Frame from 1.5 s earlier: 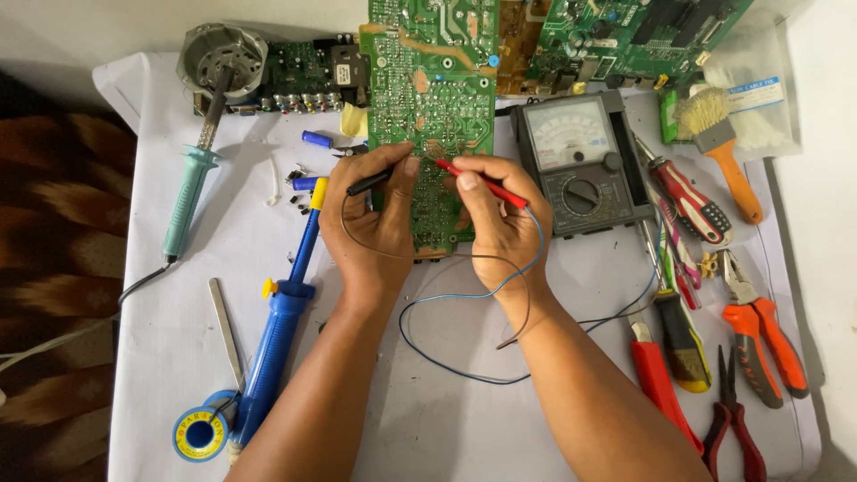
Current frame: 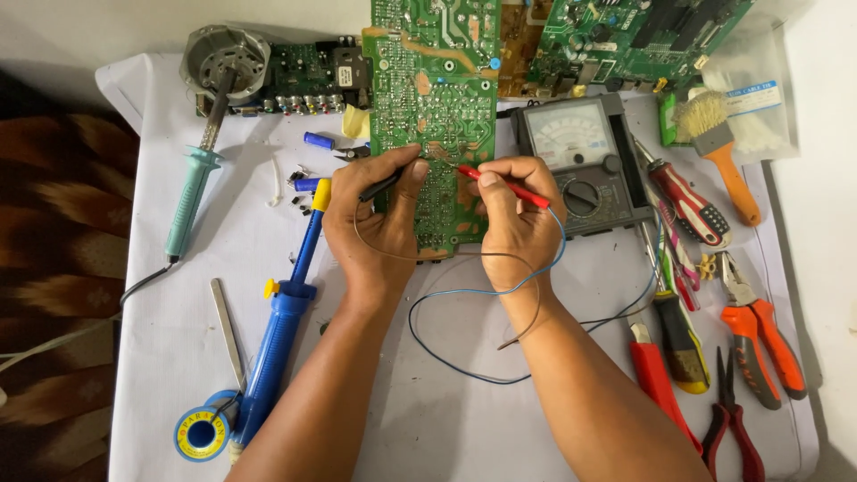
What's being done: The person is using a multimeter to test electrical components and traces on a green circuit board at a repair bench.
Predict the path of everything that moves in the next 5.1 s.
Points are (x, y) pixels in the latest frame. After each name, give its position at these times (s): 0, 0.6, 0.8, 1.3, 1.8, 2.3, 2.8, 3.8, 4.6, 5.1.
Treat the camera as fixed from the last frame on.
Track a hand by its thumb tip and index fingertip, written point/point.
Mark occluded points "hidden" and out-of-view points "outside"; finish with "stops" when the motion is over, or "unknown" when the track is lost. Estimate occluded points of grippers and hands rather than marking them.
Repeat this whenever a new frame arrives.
black multimeter probe: (384, 182) (385, 177) (388, 173) stops
left hand: (424, 163)/(414, 154) (403, 163)/(396, 136) (409, 163)/(398, 136) (403, 160)/(399, 142) (408, 161)/(410, 148) stops
right hand: (483, 172)/(482, 170) (469, 173)/(469, 166) stops

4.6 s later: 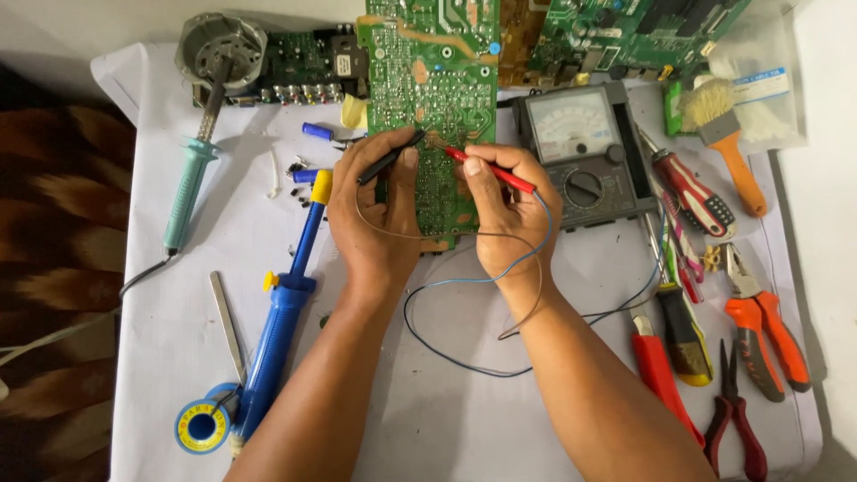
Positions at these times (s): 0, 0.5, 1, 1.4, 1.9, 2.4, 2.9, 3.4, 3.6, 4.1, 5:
left hand: (407, 150)/(409, 138) (408, 150)/(407, 140) (404, 149)/(407, 135) (406, 151)/(405, 141) (407, 151)/(406, 137) (405, 152)/(408, 142) (404, 152)/(404, 141) (403, 150)/(403, 142) (395, 149)/(395, 139) (394, 156)/(392, 151) (407, 156)/(400, 158)

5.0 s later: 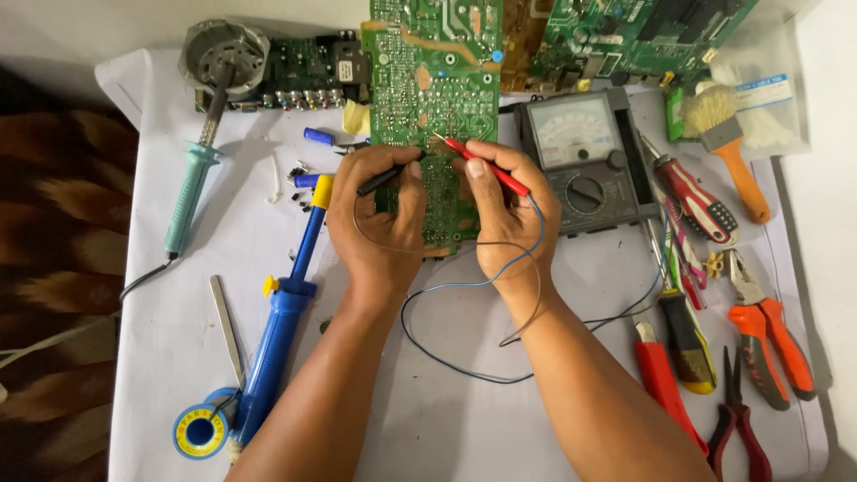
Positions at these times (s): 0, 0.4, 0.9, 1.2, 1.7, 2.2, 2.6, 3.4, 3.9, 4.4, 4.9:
left hand: (410, 160)/(403, 162) (410, 161)/(413, 161) (414, 161)/(417, 161) (414, 161)/(420, 158) (416, 167)/(424, 158) stops

